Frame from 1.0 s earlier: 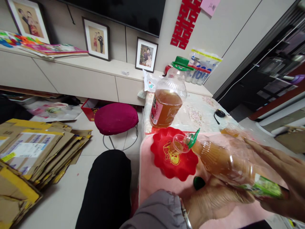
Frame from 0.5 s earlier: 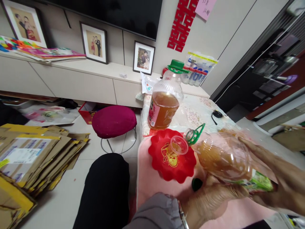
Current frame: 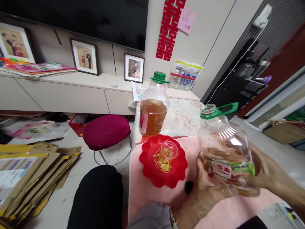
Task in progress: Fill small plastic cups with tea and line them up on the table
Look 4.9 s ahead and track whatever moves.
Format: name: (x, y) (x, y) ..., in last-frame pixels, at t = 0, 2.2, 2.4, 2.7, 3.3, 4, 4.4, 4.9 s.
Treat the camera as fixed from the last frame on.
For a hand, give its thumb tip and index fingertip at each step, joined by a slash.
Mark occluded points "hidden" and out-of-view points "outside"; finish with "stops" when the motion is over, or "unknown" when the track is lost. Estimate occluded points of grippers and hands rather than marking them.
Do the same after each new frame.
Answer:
open clear plastic tea jug with green handle: (225, 151) (206, 130) stops
small clear plastic cup: (168, 152) (169, 153) (167, 151) (164, 150) (188, 160) (210, 179) (216, 171) (213, 151)
left hand: (249, 195)/(216, 153) (179, 158)/(155, 133) unknown

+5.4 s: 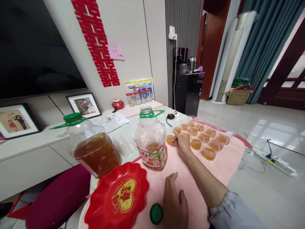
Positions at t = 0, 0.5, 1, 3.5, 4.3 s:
left hand: (177, 193)/(175, 175) (178, 194)/(175, 175) (179, 195)/(176, 176) (142, 136)/(137, 132) (133, 149)/(133, 145)
right hand: (174, 130)/(173, 133) (173, 129)/(172, 131) (174, 129)/(172, 132) (169, 146)/(172, 153) (169, 146)/(171, 151)

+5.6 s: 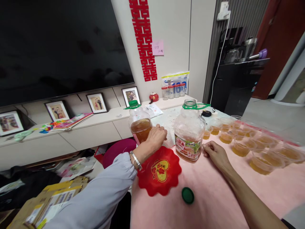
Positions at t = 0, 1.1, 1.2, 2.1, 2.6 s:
left hand: (164, 139)/(163, 138) (160, 133)/(159, 134) (159, 139)/(158, 140) (171, 167)/(171, 147) (198, 155)/(173, 137)
right hand: (201, 143)/(204, 149) (201, 144)/(204, 149) (201, 144)/(204, 149) (206, 140)/(206, 143) (200, 142)/(197, 134)

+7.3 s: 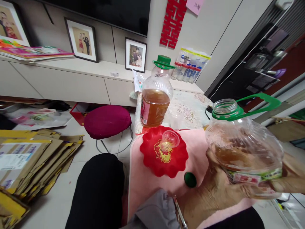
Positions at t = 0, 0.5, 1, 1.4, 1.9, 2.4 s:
open clear plastic tea jug with green handle: hidden hidden (277, 167) (280, 170) (281, 172) (276, 171)

